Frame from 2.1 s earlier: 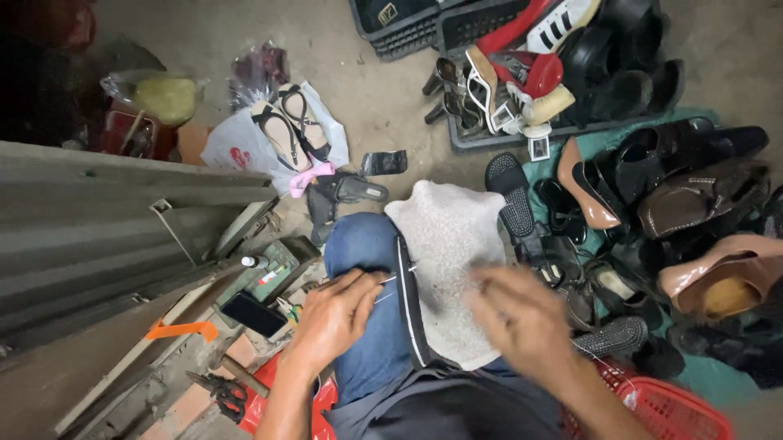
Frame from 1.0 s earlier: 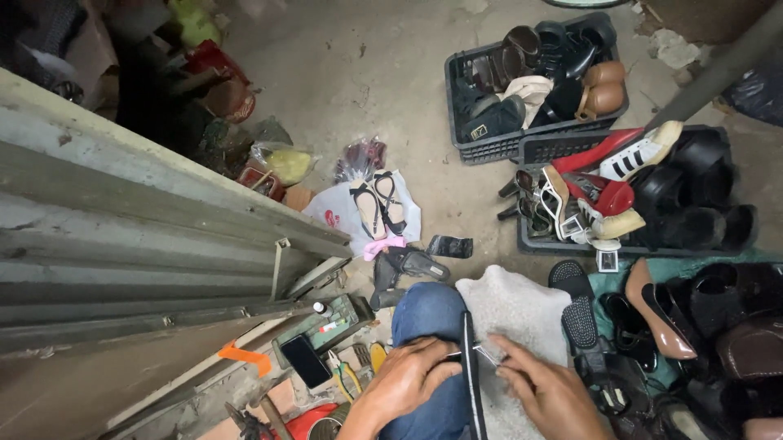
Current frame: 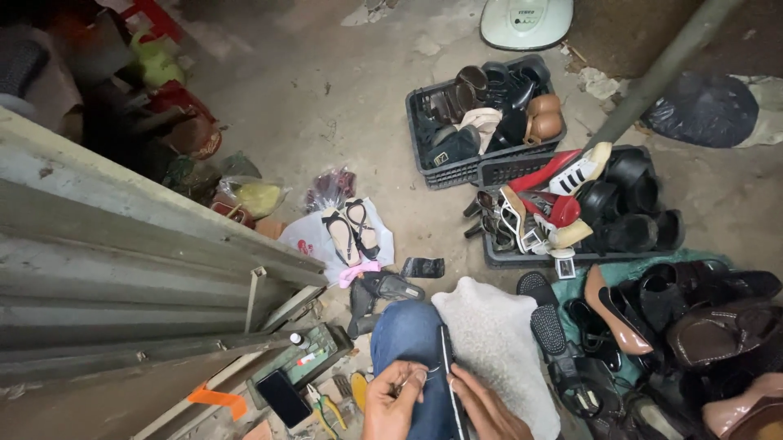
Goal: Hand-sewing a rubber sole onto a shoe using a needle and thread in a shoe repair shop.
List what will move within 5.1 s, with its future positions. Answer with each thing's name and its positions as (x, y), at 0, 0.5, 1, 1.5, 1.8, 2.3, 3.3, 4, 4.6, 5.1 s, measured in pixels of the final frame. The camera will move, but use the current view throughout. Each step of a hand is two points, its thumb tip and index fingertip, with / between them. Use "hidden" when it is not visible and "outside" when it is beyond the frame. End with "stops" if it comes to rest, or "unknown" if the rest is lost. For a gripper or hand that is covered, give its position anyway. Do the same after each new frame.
black rubber-soled sandal with white stitching: (451, 379) (465, 381) (476, 383) (483, 374) (485, 375) (484, 373) (455, 381) (450, 389) (465, 386) (467, 388)
wooden-handled sewing awl: (400, 389) (410, 425) (396, 397) (407, 400) (442, 373) (434, 363) hidden (413, 404) (423, 405) (435, 404)
white sewing thread: (429, 370) (436, 376) (428, 376) (446, 355) (459, 362) (450, 354) hidden (430, 381) (398, 389) (399, 390)
left hand: (419, 378)/(427, 376) (423, 418)/(429, 424) (408, 405)/(396, 358) (425, 395)/(424, 386) (453, 372)/(453, 358) (441, 361)/(437, 347) unknown
right hand: (463, 417)/(449, 381) (473, 418)/(471, 369) (494, 422)/(499, 387) (503, 409)/(502, 406) (503, 412)/(502, 402) (501, 409)/(508, 417) (504, 424)/(485, 405) (470, 389)/(473, 392) (494, 436)/(477, 371) outside/(483, 415)

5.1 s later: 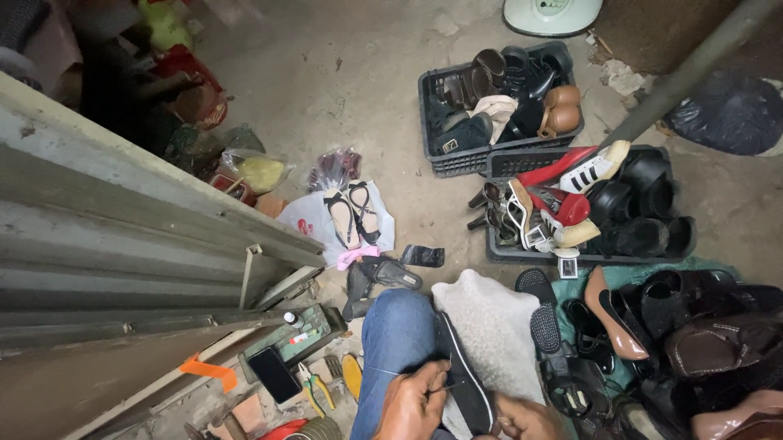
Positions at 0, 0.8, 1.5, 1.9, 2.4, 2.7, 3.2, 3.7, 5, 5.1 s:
black rubber-soled sandal with white stitching: (465, 376) (500, 358) (499, 358) (478, 371) (471, 369) (498, 361) (537, 358) (537, 357) (538, 348) (538, 348)
wooden-handled sewing awl: (433, 390) (449, 361) (460, 360) (408, 373) (410, 364) (440, 379) (496, 379) (502, 378) (506, 369) (507, 368)
white sewing thread: (398, 374) (416, 361) (426, 352) (448, 353) (444, 352) (419, 354) (446, 352) (445, 354) (448, 344) (448, 343)
left hand: (438, 394)/(449, 370) (448, 379)/(455, 354) (458, 381)/(468, 356) (421, 378)/(443, 361) (425, 363)/(432, 345) (318, 359)/(316, 352) (296, 359)/(255, 361) (294, 355)/(252, 356) (296, 381)/(268, 378) (295, 382)/(265, 374)
right hand: (480, 438)/(479, 404) (526, 384)/(519, 397) (524, 385)/(516, 398) (484, 409)/(489, 371) (480, 407)/(487, 366) (515, 397)/(518, 363) (561, 389)/(557, 388) (563, 381)/(556, 385) (562, 374)/(558, 371) (562, 374)/(558, 372)

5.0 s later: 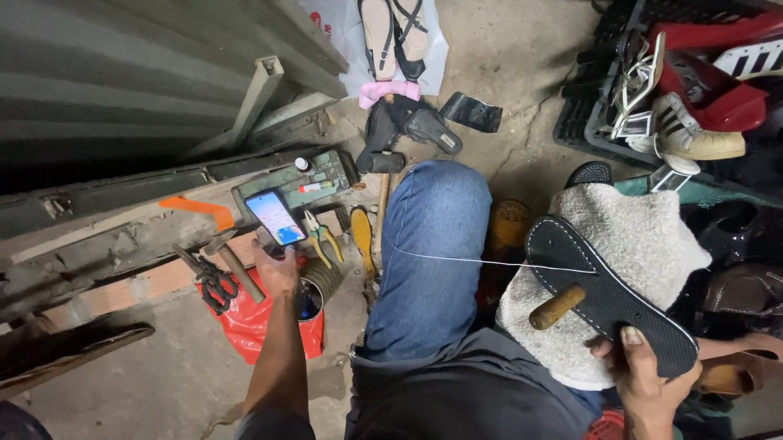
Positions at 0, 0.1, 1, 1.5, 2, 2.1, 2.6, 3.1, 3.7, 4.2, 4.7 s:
black rubber-soled sandal with white stitching: (609, 297) (610, 297) (610, 293) (613, 295) (614, 293) (613, 291) (615, 289) (615, 292) (607, 290) (548, 301) (520, 303)
wooden-handled sewing awl: (557, 307) (559, 306) (560, 302) (563, 303) (563, 302) (564, 299) (565, 298) (566, 299) (553, 297) (487, 286) (506, 282)
white sewing thread: (489, 262) (489, 260) (489, 258) (492, 259) (492, 258) (493, 258) (493, 256) (494, 259) (488, 258) (517, 269) (525, 278)
left hand: (289, 249)/(255, 240) (287, 249)/(252, 236) (284, 235)/(241, 197) (245, 221)/(232, 203) (284, 245)/(255, 230) (290, 245)/(257, 232) (290, 234)/(252, 234) (289, 232)/(251, 232) (291, 251)/(278, 244) (493, 307)/(493, 273) (492, 293)/(501, 284)
right hand: (634, 335)/(626, 329) (634, 334)/(627, 330) (636, 331)/(628, 326) (639, 333)/(631, 329) (640, 331)/(630, 330) (640, 330)/(631, 329) (642, 328)/(633, 325) (641, 330)/(634, 327) (632, 327)/(626, 328) (545, 346)/(571, 306) (601, 369)/(592, 316)

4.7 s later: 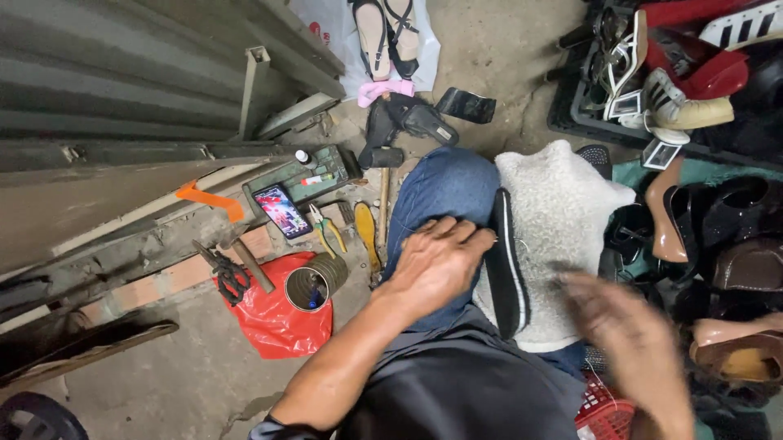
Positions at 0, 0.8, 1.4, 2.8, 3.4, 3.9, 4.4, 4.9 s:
black rubber-soled sandal with white stitching: (508, 263) (508, 263) (508, 261) (510, 259) (526, 254) (529, 254) (536, 253) (529, 252)
wooden-handled sewing awl: (488, 238) (480, 239) (486, 238) (471, 257) (486, 249) (490, 252) (501, 245) (281, 264)
white sewing thread: (510, 238) (523, 249) (520, 244) (483, 232) (506, 248) (510, 250) (520, 243) (413, 240)
left hand: (476, 250)/(484, 240) (473, 246)/(475, 242) (473, 248)/(476, 244) (480, 259)/(482, 246) (491, 256)/(491, 233) (493, 251)/(487, 248) (498, 246)/(496, 244) (281, 251)/(287, 256)
right hand: (587, 321)/(576, 273) (555, 276)/(546, 264) (525, 267)/(517, 233) (491, 341)/(528, 257) (527, 319)/(539, 259) (540, 315)/(546, 268) (554, 307)/(552, 283) (553, 310)/(549, 282)

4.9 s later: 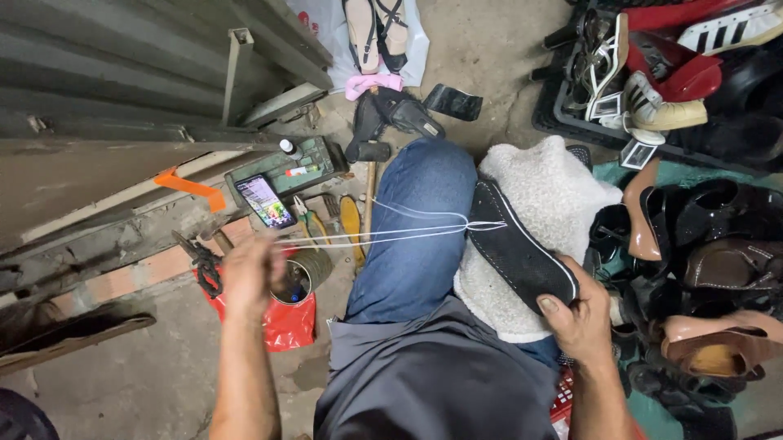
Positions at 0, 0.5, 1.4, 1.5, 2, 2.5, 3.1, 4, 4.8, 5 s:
black rubber-soled sandal with white stitching: (519, 244) (514, 246) (513, 248) (514, 249) (516, 250) (548, 251) (559, 255) (524, 256) (489, 259) (489, 259)
wooden-handled sewing awl: (269, 254) (384, 240) (481, 277) (482, 277) (488, 277) (479, 242) (525, 258) (480, 243) (460, 240) (461, 242)
white sewing thread: (404, 232) (446, 229) (411, 238) (412, 239) (413, 239) (514, 234) (471, 239) hidden (492, 245) (491, 251)
left hand: (269, 240)/(276, 246) (392, 229)/(392, 219) (480, 269)/(494, 240) (480, 269)/(495, 242) (485, 271)/(500, 243) (468, 256)/(491, 235) (506, 275)/(540, 261) (472, 260)/(503, 240) (458, 250)/(457, 247) (459, 252)/(457, 249)
right hand: (541, 301)/(537, 274) (533, 296)/(531, 275) (596, 329)/(584, 283) (532, 330)/(546, 261) (521, 302)/(539, 291) (576, 281)/(567, 297) (579, 284)/(566, 307) (506, 309)/(535, 271) (506, 281)/(503, 276) (523, 271)/(501, 260)

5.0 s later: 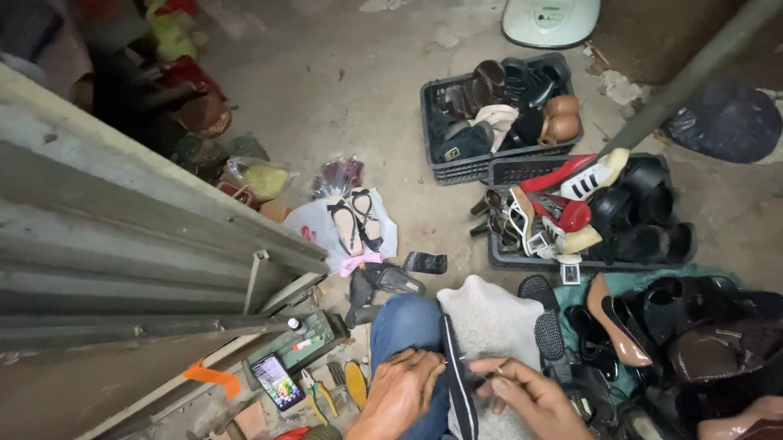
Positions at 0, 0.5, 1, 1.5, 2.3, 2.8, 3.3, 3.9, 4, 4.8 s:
black rubber-soled sandal with white stitching: (459, 378) (459, 378) (459, 378) (459, 378) (459, 378) (450, 368) (486, 353) (485, 365) (479, 369) (451, 363)
wooden-handled sewing awl: (438, 364) (438, 364) (434, 367) (376, 385) (414, 382) (402, 380) (444, 350) (279, 432) outside (396, 382)
white sewing thread: (470, 369) (472, 362) (471, 360) (416, 372) (441, 358) (428, 362) (458, 344) (394, 383) (400, 391) (423, 357)
left hand: (438, 374)/(437, 372) (439, 372)/(436, 371) (437, 376)/(436, 371) (412, 388)/(375, 382) (439, 378)/(442, 380) (417, 374)/(414, 384) (449, 350)/(445, 340) (294, 430)/outside outside (410, 374)/(406, 344)
right hand: (501, 383)/(482, 376) (478, 375)/(472, 357) (481, 383)/(471, 342) (487, 385)/(486, 353) (471, 371)/(472, 350) outside/(453, 357) (507, 409)/(528, 405) (498, 435)/(506, 393) (507, 439)/(510, 394) (472, 364)/(476, 366)

